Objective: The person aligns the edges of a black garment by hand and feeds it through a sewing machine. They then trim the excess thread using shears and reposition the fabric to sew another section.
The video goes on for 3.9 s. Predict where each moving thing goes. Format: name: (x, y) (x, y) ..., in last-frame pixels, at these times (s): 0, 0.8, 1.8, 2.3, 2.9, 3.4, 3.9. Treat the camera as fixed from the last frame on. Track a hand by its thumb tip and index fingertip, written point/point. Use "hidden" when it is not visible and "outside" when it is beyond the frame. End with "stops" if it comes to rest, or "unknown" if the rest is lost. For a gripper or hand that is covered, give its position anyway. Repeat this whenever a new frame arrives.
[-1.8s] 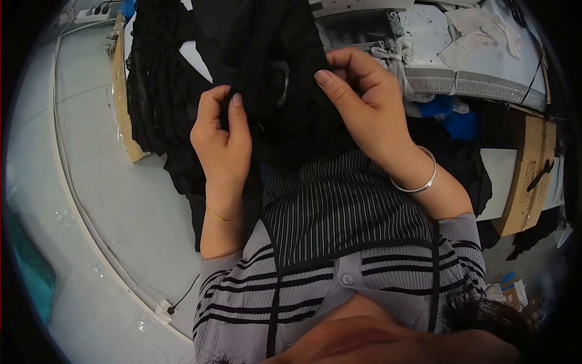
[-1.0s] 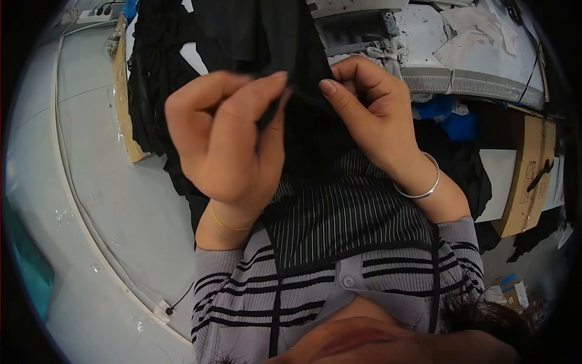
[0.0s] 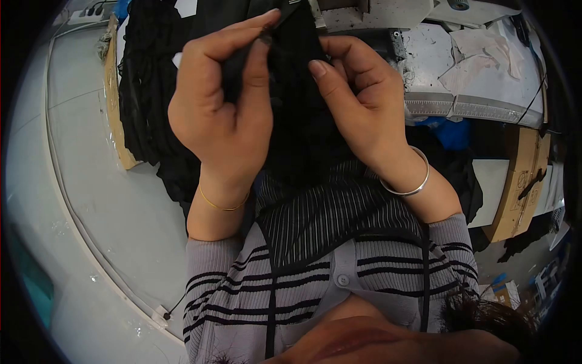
black garment: (286, 77) (250, 24) (299, 81) (306, 111) (219, 31) (261, 96) (273, 168)
left hand: (254, 38)/(255, 30) (295, 54)/(305, 38) (285, 28)/(295, 7) (299, 37)/(313, 19) (291, 38)/(305, 9) (159, 60)/(167, 40) (173, 9)/outside
right hand: (314, 69)/(311, 54) (319, 57)/(310, 43) (318, 82)/(307, 42) (328, 89)/(300, 47) (303, 68)/(311, 47) (275, 156)/(274, 146) (280, 264)/(313, 256)

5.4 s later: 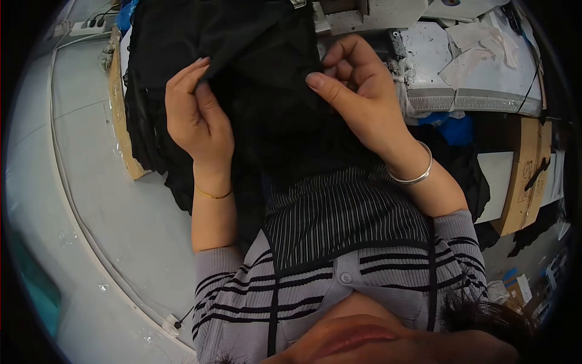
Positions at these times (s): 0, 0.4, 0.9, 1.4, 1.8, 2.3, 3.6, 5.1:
black garment: (259, 73) (251, 69) (251, 61) (288, 73) (218, 64) (208, 61) (290, 104) (274, 95)
left hand: (205, 78)/(205, 64) (361, 140)/(319, 121) (325, 99)/(333, 88) (254, 56)/(256, 43) (302, 75)/(307, 65) (298, 60)/(303, 49) (285, 107)/(276, 102) (233, 116)/(230, 109)
right hand: (311, 79)/(313, 65) (317, 91)/(292, 45) (336, 94)/(331, 82) (330, 83)/(319, 38) (329, 92)/(324, 63) (324, 84)/(312, 59) (335, 135)/(339, 128) (331, 78)/(330, 47)

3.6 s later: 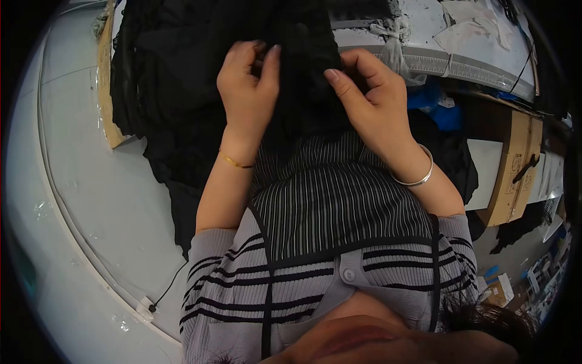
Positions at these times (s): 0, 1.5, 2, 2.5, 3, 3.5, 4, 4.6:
black garment: (282, 45) (269, 21) (259, 9) outside outside outside outside outside
left hand: (275, 52)/(267, 47) (224, 28)/(222, 24) (319, 62)/(328, 50) (302, 13)/(302, 0) (310, 1)/outside outside outside outside
right hand: (328, 76)/(332, 71) (328, 18)/outside (336, 41)/(330, 5) (326, 14)/(323, 7) (325, 6)/(326, 3) (327, 15)/outside outside outside

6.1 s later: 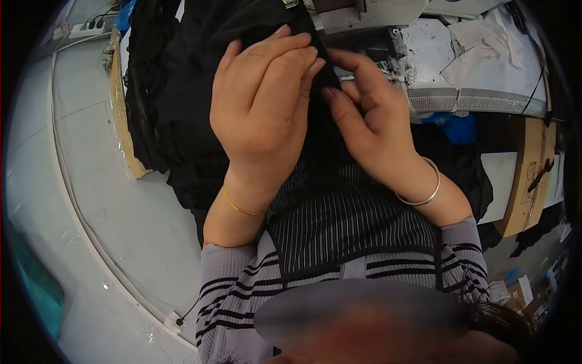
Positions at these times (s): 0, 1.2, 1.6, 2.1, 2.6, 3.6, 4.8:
black garment: (205, 55) (172, 34) (231, 27) (245, 91) (285, 95) (283, 75) (291, 60)
left hand: (312, 59)/(308, 54) (101, 32)/(79, 25) (251, 107)/(242, 98) (186, 136)/(195, 128) (267, 104)/(255, 93) (236, 43)/(239, 30) (261, 45)/(234, 32)
right hand: (331, 92)/(326, 52) (233, 115)/(238, 115) (296, 143)/(295, 122) (294, 106)/(282, 93) (318, 128)/(327, 127) (318, 63)/(320, 61) (327, 63)/(328, 43)

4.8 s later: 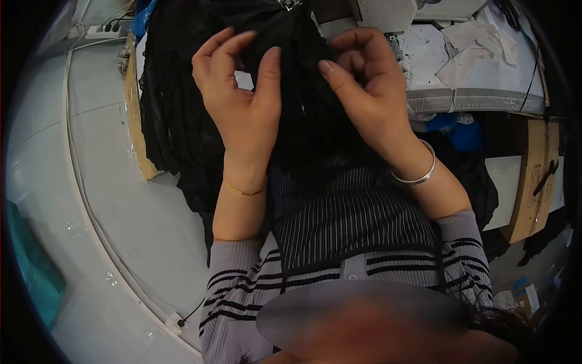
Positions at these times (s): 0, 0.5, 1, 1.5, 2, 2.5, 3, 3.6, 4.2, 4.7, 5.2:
black garment: (296, 64) (262, 31) (274, 40) (265, 35) (303, 61) (247, 123) (253, 89) (258, 85) (262, 88) (274, 52) (269, 38)
left hand: (269, 51)/(247, 39) (292, 64)/(284, 54) (315, 86)/(312, 81) (310, 74)/(304, 73) (297, 53)/(292, 44) (166, 74)/(162, 67) (217, 109)/(219, 108) (194, 58)/(195, 58) (222, 91)/(208, 83) (319, 112)/(306, 116) (303, 86)/(298, 84)
right hand: (327, 66)/(328, 50) (320, 79)/(297, 40) (333, 85)/(332, 62) (328, 91)/(307, 60) (313, 79)/(319, 60) (300, 121)/(303, 103) (279, 135)/(292, 123) (299, 93)/(305, 69) (305, 90)/(300, 47) (324, 91)/(319, 67) (322, 89)/(320, 63)

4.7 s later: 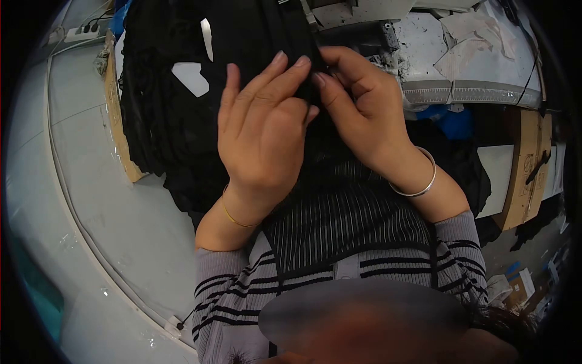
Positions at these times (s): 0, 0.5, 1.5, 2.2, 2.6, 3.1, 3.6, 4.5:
black garment: (259, 41) (254, 25) (268, 66) (271, 91) (265, 120) (254, 135) (294, 85) (270, 137)
left hand: (311, 107)/(298, 113) (294, 78)/(288, 77) (229, 27)/(254, 16) (226, 67)/(211, 48) (199, 148)/(182, 141) (165, 126)/(155, 112) (259, 127)/(268, 117) (258, 131)/(274, 101)
right hand: (317, 83)/(311, 57) (315, 81)/(312, 52) (285, 79)/(291, 76) (291, 136)/(314, 141) (320, 171)/(330, 164) (358, 150)/(353, 132) (371, 142)/(368, 134) (497, 2)/(504, 15)

